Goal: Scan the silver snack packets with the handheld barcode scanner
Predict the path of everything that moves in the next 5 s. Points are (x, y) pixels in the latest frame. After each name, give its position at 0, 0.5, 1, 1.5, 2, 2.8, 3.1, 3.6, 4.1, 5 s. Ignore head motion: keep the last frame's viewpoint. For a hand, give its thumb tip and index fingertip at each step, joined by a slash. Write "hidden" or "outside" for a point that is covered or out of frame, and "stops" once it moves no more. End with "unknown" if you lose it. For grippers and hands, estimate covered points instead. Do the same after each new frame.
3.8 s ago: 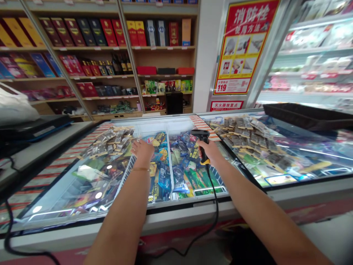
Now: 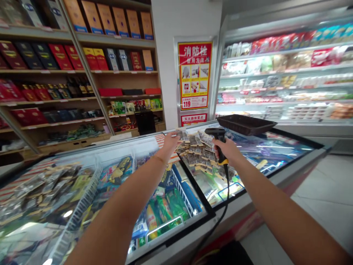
black and yellow barcode scanner: (219, 140) (213, 142) (161, 158) (154, 170) (153, 170) (143, 179) (138, 181) (137, 181) (134, 183) (188, 159)
silver snack packet: hidden hidden hidden hidden (120, 173) (114, 167) (111, 165) (112, 163) (112, 163) (147, 161)
left hand: (180, 137)/(178, 133) (175, 136)/(175, 133) (104, 172)/(95, 168) (86, 180)/(73, 181) (115, 175)/(113, 172) unknown
right hand: (210, 140)/(215, 141) (205, 143)/(210, 144) (151, 160)/(158, 161) (144, 172)/(151, 171) (144, 174)/(150, 173) (135, 186)/(142, 182) (129, 192)/(138, 185) (128, 193)/(136, 186) (126, 196)/(133, 190) (181, 164)/(186, 163)

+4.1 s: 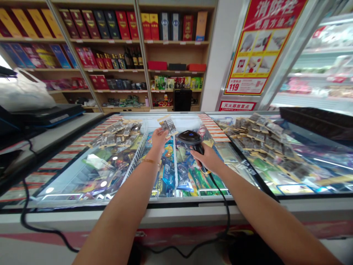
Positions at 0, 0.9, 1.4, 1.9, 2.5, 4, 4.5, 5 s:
black and yellow barcode scanner: (195, 144) (256, 137) (309, 138) (266, 133) (203, 136) (203, 140) (203, 141) (198, 144)
silver snack packet: (168, 125) (198, 131) (230, 131) hidden hidden hidden hidden hidden
silver snack packet: hidden hidden hidden hidden (132, 125) (172, 136) (172, 131) (171, 131)
left hand: (169, 130)/(164, 129) (196, 134)/(191, 131) (229, 130)/(225, 127) unknown
right hand: (189, 152)/(193, 149) (246, 140)/(252, 141) (293, 138)/(297, 140) (254, 134)/(259, 135) (195, 136)/(200, 136) (195, 144)/(200, 143) (195, 144)/(199, 144) (192, 150)/(195, 149)

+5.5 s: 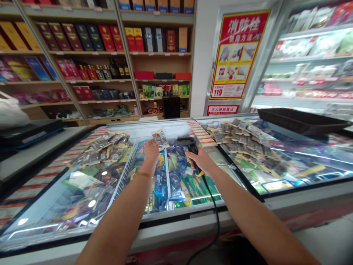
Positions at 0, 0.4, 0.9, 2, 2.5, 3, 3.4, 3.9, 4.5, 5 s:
black and yellow barcode scanner: (191, 149) (248, 139) (272, 140) (190, 145) (190, 147) (186, 150) (185, 152) (186, 151) (198, 143) (264, 134)
silver snack packet: (160, 138) (200, 137) hidden hidden hidden hidden hidden hidden hidden hidden
silver snack packet: hidden hidden hidden hidden (115, 127) (163, 137) (163, 138) (167, 138) (171, 139) (215, 124)
left hand: (158, 143)/(156, 141) (203, 137)/(196, 135) unknown
right hand: (184, 153)/(188, 152) (237, 140)/(241, 141) (260, 140)/(264, 142) (182, 148)/(188, 147) (182, 151)/(188, 150) (180, 156)/(184, 154) (179, 158)/(183, 156) (179, 157)/(183, 156) (192, 144)/(196, 145) (253, 133)/(257, 135)

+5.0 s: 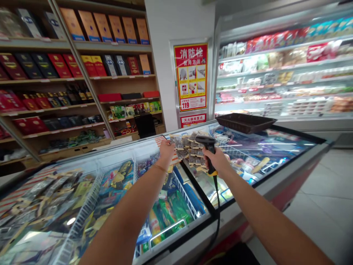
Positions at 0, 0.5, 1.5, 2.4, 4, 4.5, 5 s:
black and yellow barcode scanner: (208, 148) (207, 151) (148, 175) (144, 181) (134, 187) (193, 158) (211, 154)
silver snack packet: (175, 142) (184, 143) hidden hidden hidden hidden hidden
silver snack packet: hidden hidden (67, 196) (114, 177) hidden (157, 154) (178, 145)
left hand: (174, 144)/(171, 141) (180, 141)/(180, 143) (79, 198)/(74, 202) (114, 181)/(109, 179) unknown
right hand: (199, 150)/(204, 150) (199, 152)/(203, 152) (139, 180)/(146, 177) (136, 188)/(143, 184) (125, 200)/(133, 194) (185, 163)/(191, 161) (204, 158)/(208, 157)

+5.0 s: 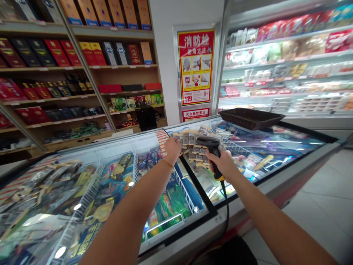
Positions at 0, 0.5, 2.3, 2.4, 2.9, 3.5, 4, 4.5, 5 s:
black and yellow barcode scanner: (212, 149) (169, 155) (133, 180) (132, 180) (133, 181) (163, 160) (192, 157) (149, 162) (140, 172)
silver snack packet: hidden hidden (113, 163) (115, 163) (116, 164) (144, 160) (179, 157) hidden hidden
left hand: (179, 140)/(176, 140) (134, 155)/(131, 154) (114, 168)/(111, 170) (115, 168)/(112, 170) (116, 168)/(115, 168) (145, 161)/(143, 165) (175, 158)/(172, 156) (112, 171)/(103, 167) (94, 181)/(85, 179)
right hand: (204, 153)/(209, 152) (160, 160)/(167, 158) (125, 191)/(133, 186) (124, 192)/(132, 187) (125, 191)/(133, 187) (153, 165)/(161, 164) (184, 160)/(189, 159) (139, 167)/(147, 166) (131, 178)/(138, 176)

